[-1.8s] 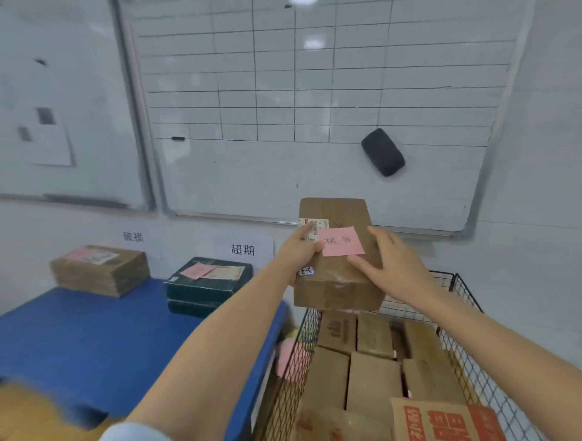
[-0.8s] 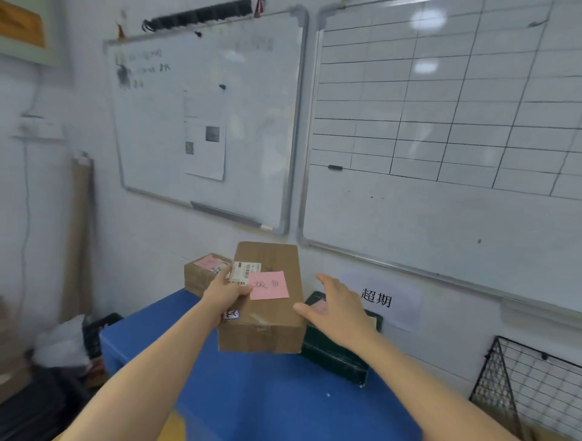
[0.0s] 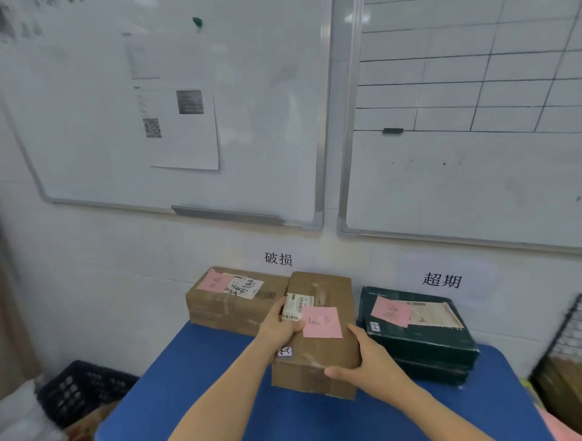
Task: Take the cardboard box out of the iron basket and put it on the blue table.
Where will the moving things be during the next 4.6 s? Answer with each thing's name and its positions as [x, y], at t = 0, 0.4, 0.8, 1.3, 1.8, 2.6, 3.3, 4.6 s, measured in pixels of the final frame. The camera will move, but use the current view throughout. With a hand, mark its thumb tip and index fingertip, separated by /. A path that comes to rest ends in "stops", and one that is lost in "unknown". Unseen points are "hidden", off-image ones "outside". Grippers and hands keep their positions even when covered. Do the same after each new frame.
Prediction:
brown taped cardboard box with pink note: [316, 332] [312, 336] [312, 338] [306, 338] [319, 342] stops
left hand: [306, 325]/[288, 298] [300, 326]/[284, 305] [301, 326]/[285, 309] [292, 307]/[282, 292] [365, 269]/[354, 247] outside outside outside
right hand: [320, 370]/[346, 321] [315, 367]/[335, 329] [310, 365]/[329, 332] [309, 348]/[328, 317] [375, 326]/[377, 290] outside outside outside

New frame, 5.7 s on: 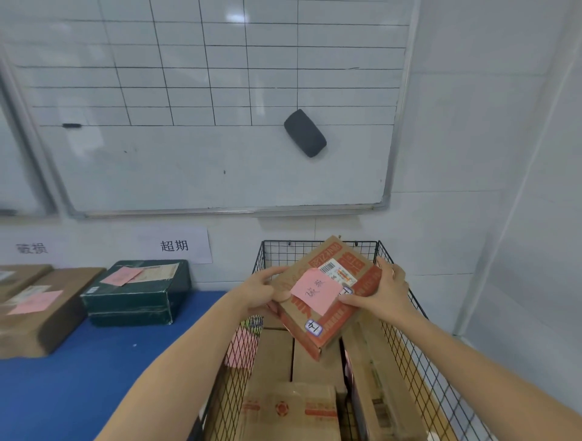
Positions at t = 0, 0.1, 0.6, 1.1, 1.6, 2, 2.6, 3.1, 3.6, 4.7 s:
red-printed cardboard box: [324, 296] [322, 297] [325, 287] [315, 277] [253, 243] [119, 274] outside outside outside outside
left hand: [290, 299]/[292, 271] [288, 300]/[290, 271] [301, 285]/[285, 275] [286, 278]/[269, 261] [216, 250]/[188, 241] [47, 284]/[34, 275] outside outside outside outside
right hand: [339, 297]/[375, 257] [335, 301]/[365, 259] [329, 290]/[369, 267] [336, 305]/[356, 263] [301, 283]/[313, 237] [160, 287]/[172, 238] outside outside outside outside

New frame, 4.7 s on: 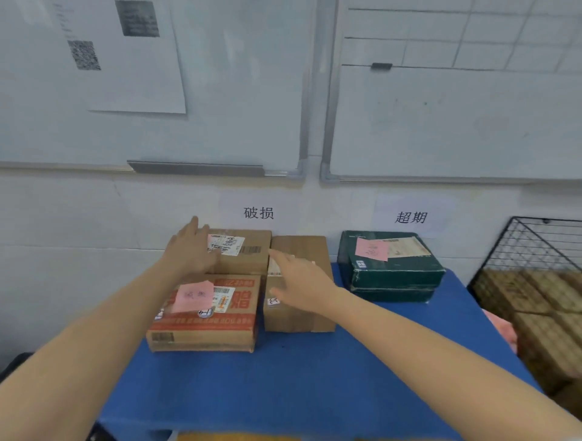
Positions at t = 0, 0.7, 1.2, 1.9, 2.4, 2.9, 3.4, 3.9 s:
long cardboard box with white label and pink note: [566, 286] [566, 286] [566, 286] [566, 286] outside outside [581, 303] [580, 312]
left hand: [220, 246]/[205, 220] [526, 278]/[495, 246] outside outside outside outside outside outside
right hand: [271, 284]/[268, 243] outside outside outside outside outside outside outside

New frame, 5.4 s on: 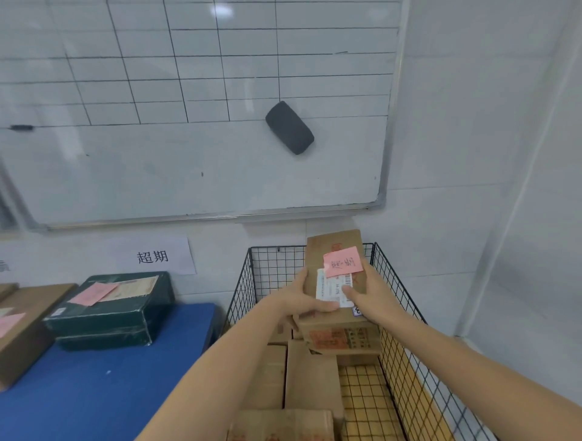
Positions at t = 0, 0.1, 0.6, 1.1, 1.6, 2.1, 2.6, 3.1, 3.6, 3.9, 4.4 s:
long cardboard box with white label and pink note: [339, 291] [340, 294] [331, 283] [323, 280] [267, 247] [151, 276] [161, 312] [167, 321] [175, 323] stops
left hand: [344, 309]/[317, 270] [345, 316]/[324, 272] [329, 311]/[299, 273] [316, 296]/[290, 261] [246, 260]/[232, 224] [126, 282]/[119, 252] [144, 318]/[138, 290] [156, 326]/[144, 303] [152, 332]/[143, 311] [148, 328]/[139, 314] [152, 294]/[152, 261]
right hand: [343, 286]/[345, 259] [346, 287]/[347, 261] [342, 299]/[340, 260] [350, 280]/[358, 240] [284, 253]/[301, 213] [98, 299]/[139, 247] [131, 352]/[168, 302] [139, 348]/[161, 306] [154, 351]/[177, 314] [149, 344]/[173, 307] [163, 294]/[172, 255]

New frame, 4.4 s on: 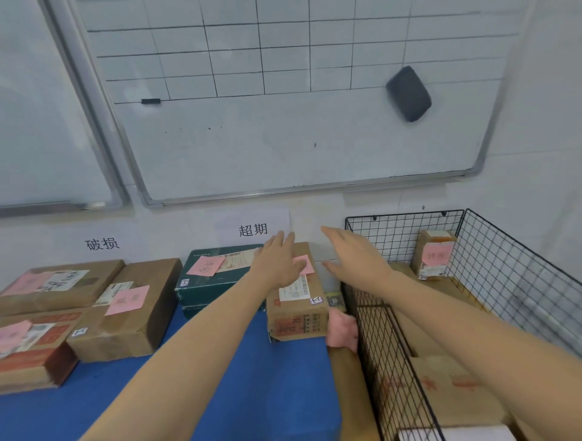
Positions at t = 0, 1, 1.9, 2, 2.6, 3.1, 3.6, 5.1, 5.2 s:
small cardboard box with pink note: [434, 254] [434, 254] [443, 254] [445, 248] [430, 223] [453, 216] [454, 212] [451, 229] [452, 225]
left hand: [304, 257]/[290, 229] [446, 259]/[425, 236] [437, 245]/[424, 229] [443, 237]/[420, 223] [419, 215]/[400, 222] [450, 228]/[423, 213] [458, 235]/[431, 210] [456, 255]/[429, 225] [455, 252]/[427, 222]
right hand: [323, 256]/[322, 220] [469, 251]/[461, 229] [455, 244]/[442, 222] [456, 237]/[444, 213] [459, 234]/[460, 215] [454, 225]/[461, 213] [453, 232]/[459, 207] [474, 266]/[469, 229] [464, 260]/[459, 224]

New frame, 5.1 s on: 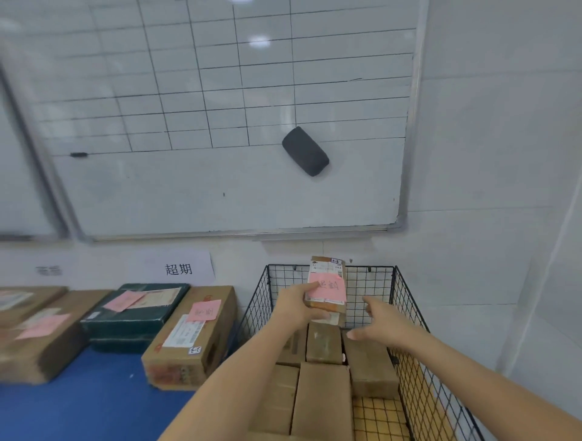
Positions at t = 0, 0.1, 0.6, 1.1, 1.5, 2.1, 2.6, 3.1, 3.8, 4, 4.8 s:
small cardboard box with pink note: [327, 289] [324, 286] [276, 270] [237, 269] [216, 271] [146, 284] [115, 290] [120, 292] [117, 299] stops
left hand: [328, 319]/[316, 282] [321, 316]/[310, 279] [259, 299]/[255, 265] [218, 298]/[221, 263] [198, 299]/[197, 267] [117, 308]/[123, 279] [90, 315]/[99, 289] [93, 315]/[99, 292] [107, 274]/[117, 257] [145, 274]/[158, 260] [322, 342]/[315, 317]
right hand: [344, 334]/[361, 291] [334, 326]/[348, 284] [261, 311]/[278, 271] [208, 300]/[230, 265] [213, 305]/[241, 266] [119, 314]/[149, 283] [79, 309]/[95, 287] [94, 312]/[107, 302] [118, 292]/[136, 261] [157, 295]/[175, 267] [359, 348]/[360, 328]

